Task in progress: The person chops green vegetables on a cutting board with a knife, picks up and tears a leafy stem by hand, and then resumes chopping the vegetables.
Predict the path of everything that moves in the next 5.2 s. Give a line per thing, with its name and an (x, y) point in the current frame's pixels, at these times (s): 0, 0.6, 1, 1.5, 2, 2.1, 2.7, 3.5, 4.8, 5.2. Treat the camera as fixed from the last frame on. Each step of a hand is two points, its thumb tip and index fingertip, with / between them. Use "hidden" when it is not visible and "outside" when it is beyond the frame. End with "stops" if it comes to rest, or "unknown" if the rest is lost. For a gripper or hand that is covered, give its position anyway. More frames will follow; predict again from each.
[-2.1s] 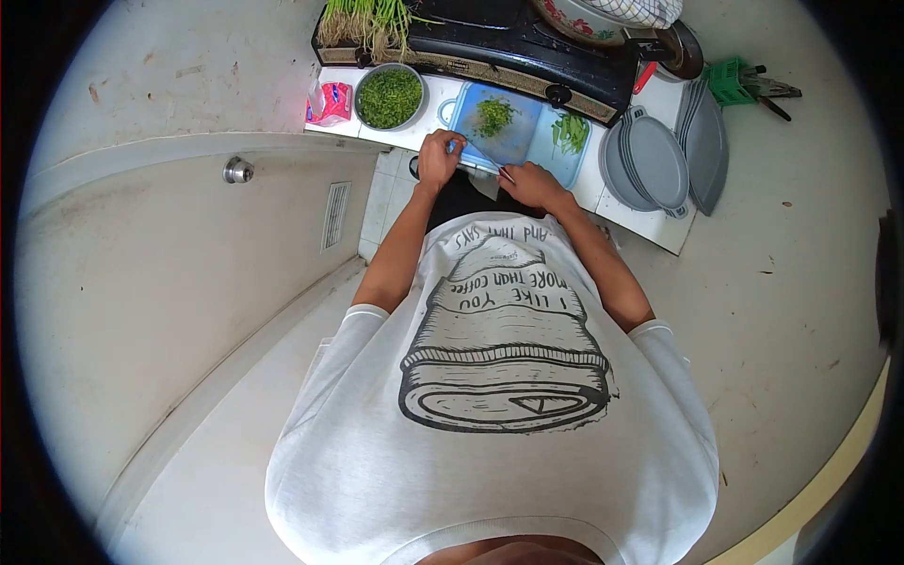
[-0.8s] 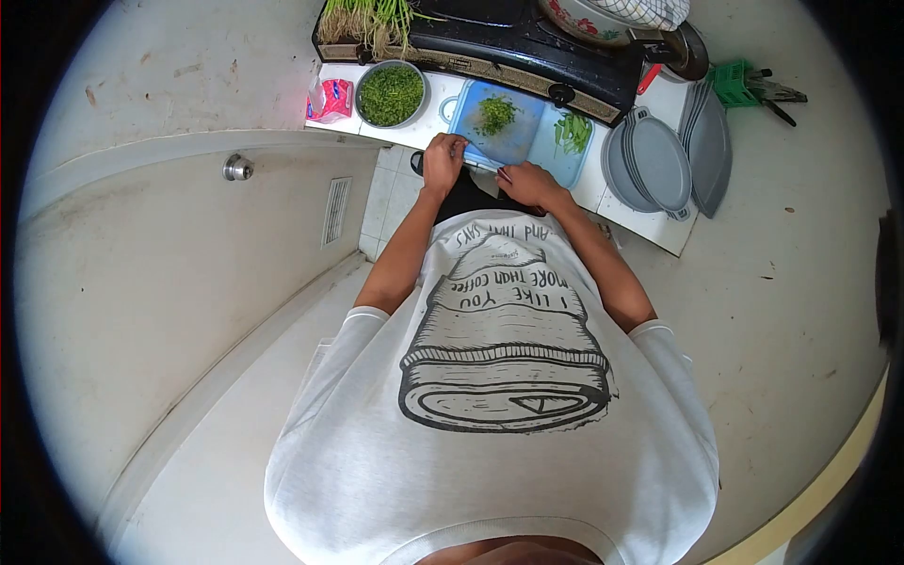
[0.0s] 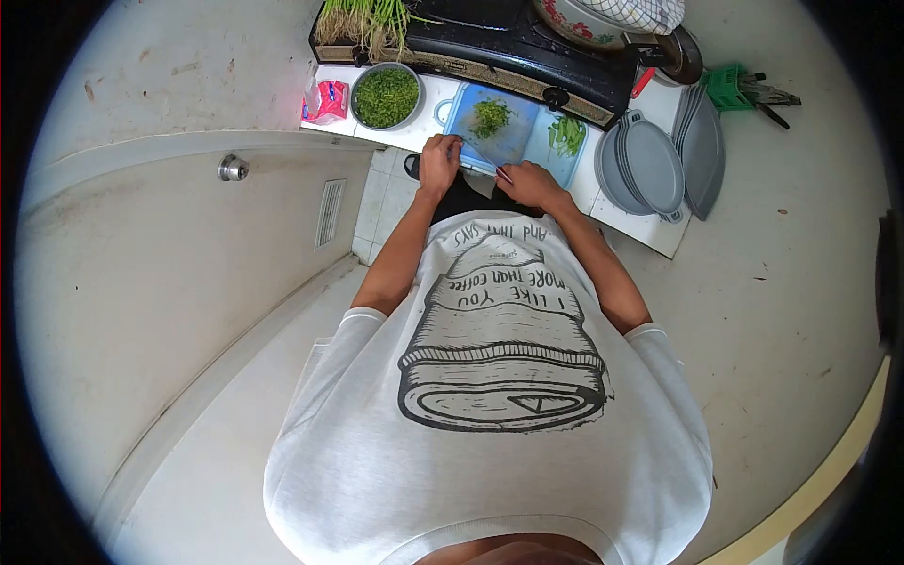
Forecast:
left hand: (457, 144)/(459, 140) (454, 149)/(458, 143) (454, 146)/(456, 141) (456, 157)/(459, 148) (457, 164)/(461, 146) (457, 164)/(460, 146) (457, 166)/(461, 145) (456, 167)/(460, 145) stops

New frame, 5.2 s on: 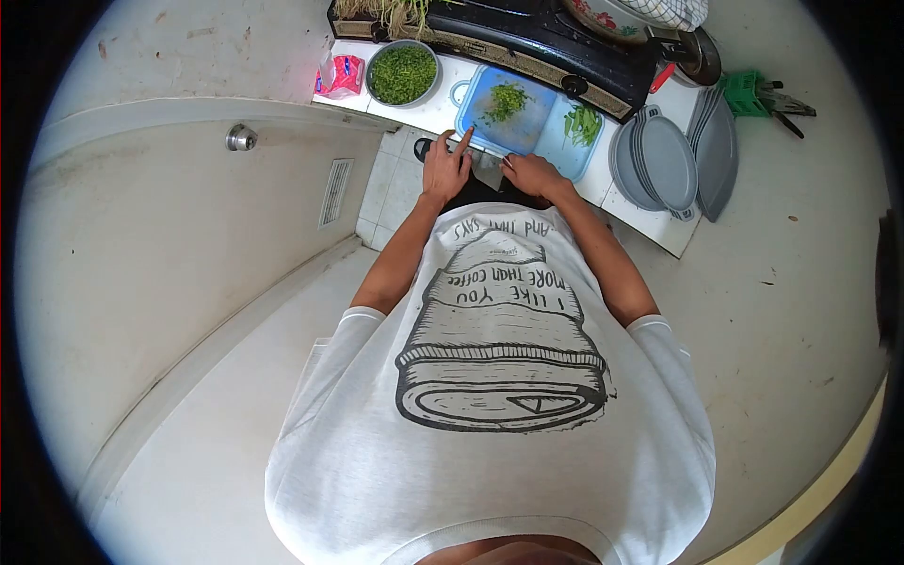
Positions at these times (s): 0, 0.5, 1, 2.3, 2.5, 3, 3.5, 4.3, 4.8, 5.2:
kitchen knife with dark red handle: (499, 157) (497, 155) (504, 146) (524, 138) (500, 145) (518, 131) (512, 114) (510, 121) (519, 135) (499, 140)
pile of finely chopped greens: (506, 100) (506, 100) (506, 100) (506, 100) (506, 100) (508, 91) (509, 84) (508, 79) (504, 81) (506, 90)
left hand: (469, 155)/(473, 130) (467, 153)/(471, 127) (465, 157)/(475, 127) (456, 112)/(481, 90) (454, 98)/(476, 77) (465, 102)/(497, 86) (460, 94)/(498, 95) (463, 110)/(501, 93) (478, 108)/(517, 82) (478, 109)/(515, 83)
right hand: (502, 167)/(512, 168) (502, 167)/(511, 169) (508, 159)/(515, 162) (517, 146)/(525, 153) (502, 159)/(511, 160) (509, 138)/(520, 149) (504, 131)/(517, 133) (502, 143)/(516, 143) (504, 144)/(511, 153) (503, 147)/(478, 157)

